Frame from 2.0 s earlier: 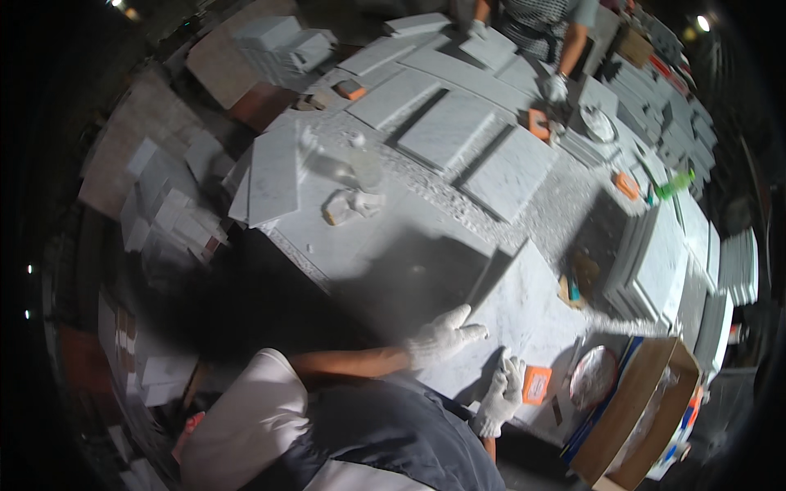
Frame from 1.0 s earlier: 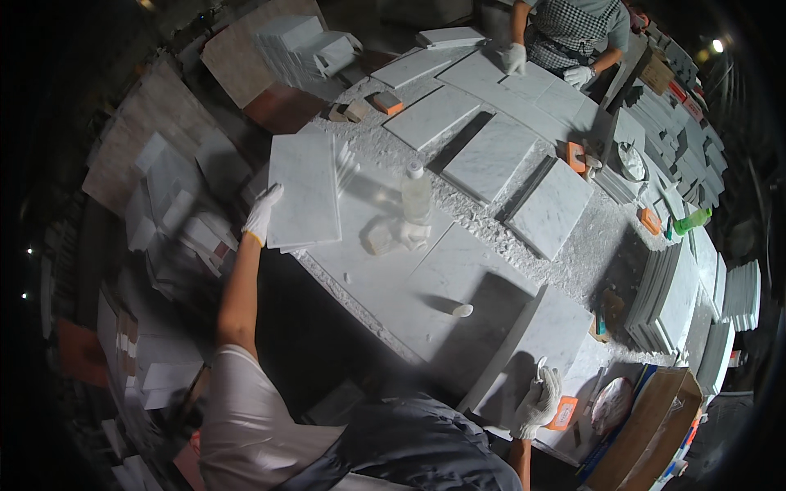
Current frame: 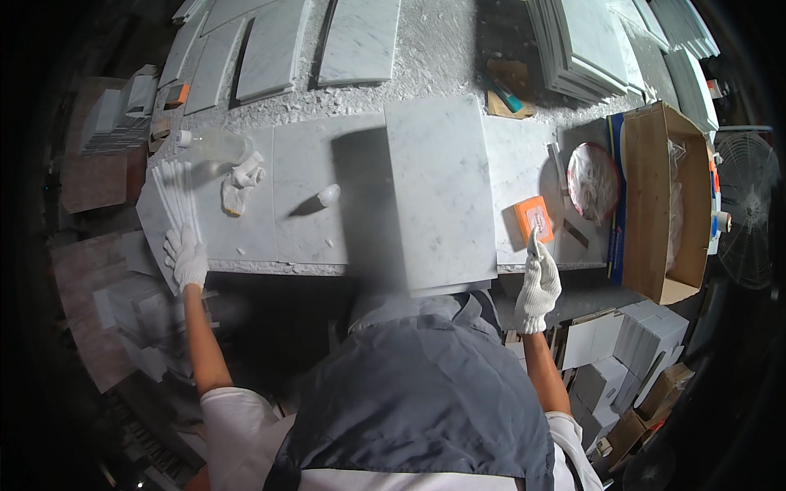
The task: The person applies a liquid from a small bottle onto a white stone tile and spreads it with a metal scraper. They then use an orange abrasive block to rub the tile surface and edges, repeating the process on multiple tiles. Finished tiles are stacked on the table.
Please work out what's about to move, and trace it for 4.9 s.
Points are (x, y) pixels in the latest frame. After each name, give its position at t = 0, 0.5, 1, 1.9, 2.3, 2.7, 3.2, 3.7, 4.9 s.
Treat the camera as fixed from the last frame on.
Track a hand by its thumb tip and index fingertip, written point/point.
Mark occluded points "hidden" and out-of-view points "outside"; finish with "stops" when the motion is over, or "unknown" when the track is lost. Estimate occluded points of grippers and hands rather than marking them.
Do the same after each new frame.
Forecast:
white marble tile: (440, 193) (440, 193) (440, 193) (440, 193) (440, 193) (440, 193) (441, 190) (425, 191) (591, 19)
small metal scraper: (536, 234) (536, 232) (545, 252) (486, 243) (486, 234) (451, 159) (499, 222) (465, 241) (552, 231)
left hand: (199, 246)/(184, 225) (428, 271)/(438, 255) (465, 136)/(465, 97) (392, 263)/(379, 242) (409, 243)/(384, 227) (411, 249)/(387, 230) (414, 239)/(389, 228) (398, 223)/(373, 219) (562, 6)/(545, 13)
right hand: (533, 260)/(538, 244) (534, 254)/(536, 239) (544, 270)/(543, 254) (498, 258)/(492, 241) (494, 248)/(493, 232) (466, 173)/(460, 163) (501, 235)/(496, 219) (474, 254)/(472, 235) (557, 246)/(554, 233)

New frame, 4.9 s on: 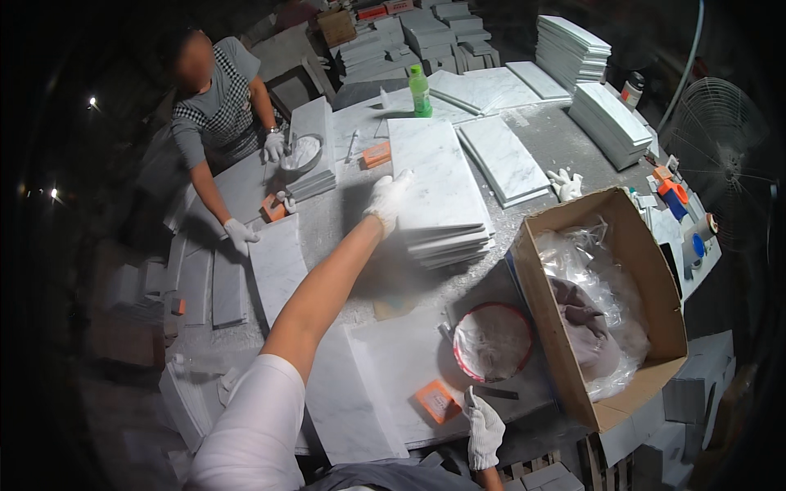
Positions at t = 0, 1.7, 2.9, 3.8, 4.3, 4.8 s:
white marble tile with diagonal veins: (348, 399) (348, 399) (348, 399) (348, 399) (352, 391) (318, 388)
small metal scraper: (469, 398) (435, 428) (355, 360) (434, 460) (378, 435) (370, 425)
left hand: (411, 174)/(407, 187) (356, 363)/(351, 326) (339, 450)/(338, 441) (326, 429)/(320, 419) (333, 420)/(321, 409) (296, 400)/(296, 401)
right hand: (476, 410)/(474, 398) (440, 441)/(442, 424) (365, 365)/(356, 358) (436, 472)/(437, 460) (383, 441)/(376, 433) (373, 434)/(373, 423)

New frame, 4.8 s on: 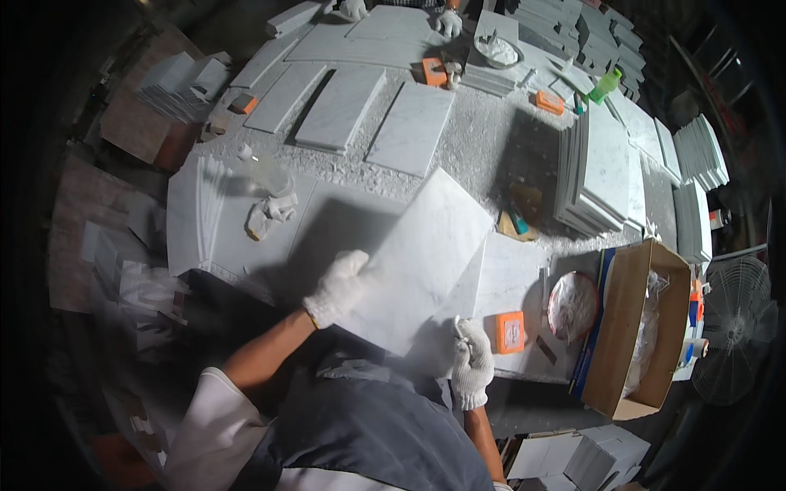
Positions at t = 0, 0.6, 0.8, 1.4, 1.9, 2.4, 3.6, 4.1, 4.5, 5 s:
white marble tile with diagonal veins: (415, 264) (344, 102) (340, 103) stops
small metal scraper: (459, 328) (435, 298) (435, 300) (435, 298) (478, 314) (518, 370) (505, 363) (483, 321) (472, 244) (456, 332)
left hand: (383, 266)/(372, 267) (324, 100)/(320, 110) (320, 100)/(317, 109) (315, 93)/(304, 97) (450, 284)/(462, 261) (458, 264)/(478, 234) (379, 335)/(384, 308) (399, 334)/(408, 321) (411, 325)/(418, 311) (393, 306)/(392, 298)
right hand: (461, 339)/(460, 327) (442, 313)/(439, 297) (444, 314)/(439, 295) (442, 311)/(440, 293) (472, 331)/(480, 315) (514, 380)/(512, 367) (506, 372)/(505, 361) (489, 329)/(494, 317) (480, 251)/(475, 246) (474, 339)/(464, 321)

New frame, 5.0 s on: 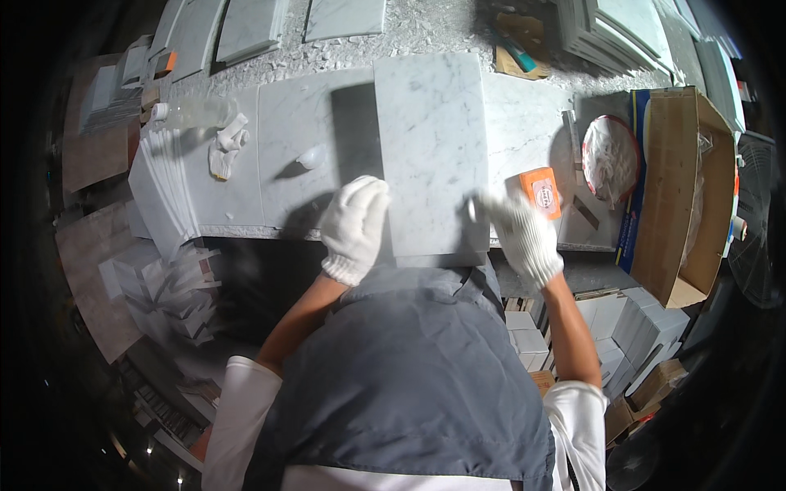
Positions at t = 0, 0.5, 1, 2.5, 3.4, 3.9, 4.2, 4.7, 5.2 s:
white marble tile: (432, 153) (429, 150) (416, 154) (260, 8) stops
small metal scraper: (474, 207) (472, 227) (439, 247) (446, 187) (444, 173) (555, 235) (542, 234) (504, 173) (446, 100)
left hand: (385, 196)/(381, 187) (398, 201)/(374, 186) (395, 184)/(366, 193) (231, 20)/(233, 29) outside (458, 100)/(464, 57) (479, 242)/(490, 217) (450, 124)/(442, 93) (444, 178)/(443, 150)
right hand: (498, 212)/(481, 192) (482, 234)/(485, 211) (444, 261)/(457, 222) (453, 192)/(457, 158) (449, 183)/(465, 152) (555, 246)/(572, 229) (545, 242)/(553, 225) (511, 184)/(512, 166) (462, 118)/(455, 100)

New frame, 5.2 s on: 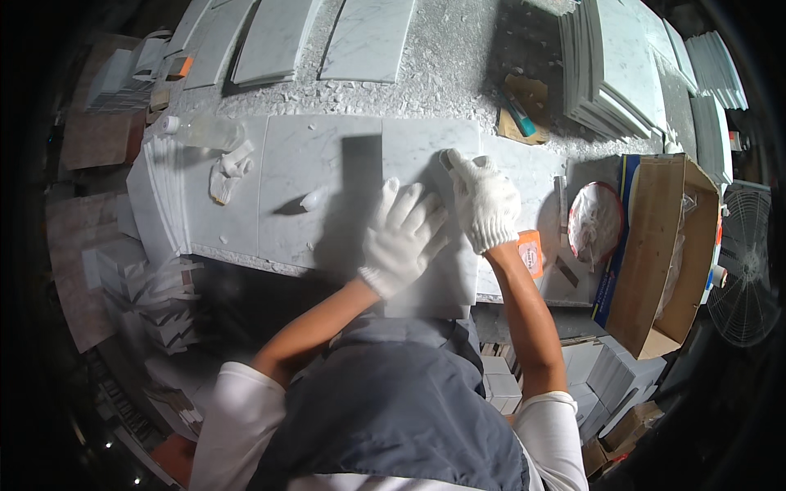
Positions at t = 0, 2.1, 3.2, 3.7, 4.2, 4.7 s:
small metal scraper: (448, 161) (535, 281) (498, 250) (487, 226) (464, 184) (515, 198)
left hand: (437, 236)/(440, 208) (444, 170)/(447, 130) (411, 317)/(417, 301) (380, 319)/(387, 312) (367, 317)/(373, 313) (353, 306)/(346, 301)
right hand: (461, 179)/(456, 161) (533, 295)/(541, 276) (497, 268)/(511, 249) (485, 233)/(502, 215) (471, 190)/(468, 184) (517, 206)/(516, 190)

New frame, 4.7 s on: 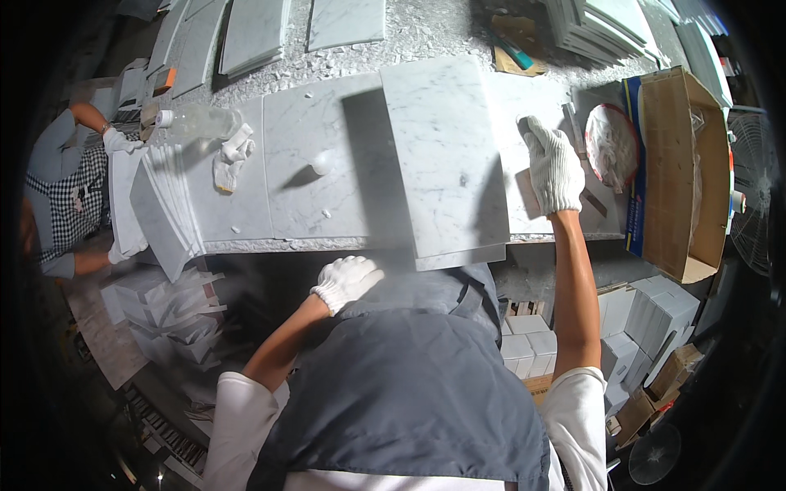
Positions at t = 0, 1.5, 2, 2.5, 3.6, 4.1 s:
left hand: (381, 274)/(372, 271) (349, 273)/(331, 266) (366, 299)/(354, 286) (365, 289)/(354, 278) (341, 267)/(340, 262) (352, 152)/(326, 138)
right hand: (531, 135)/(526, 121) (562, 196)/(570, 177) (500, 311)/(500, 302) (507, 294)/(506, 289) (503, 268)/(500, 258) (519, 220)/(516, 224)

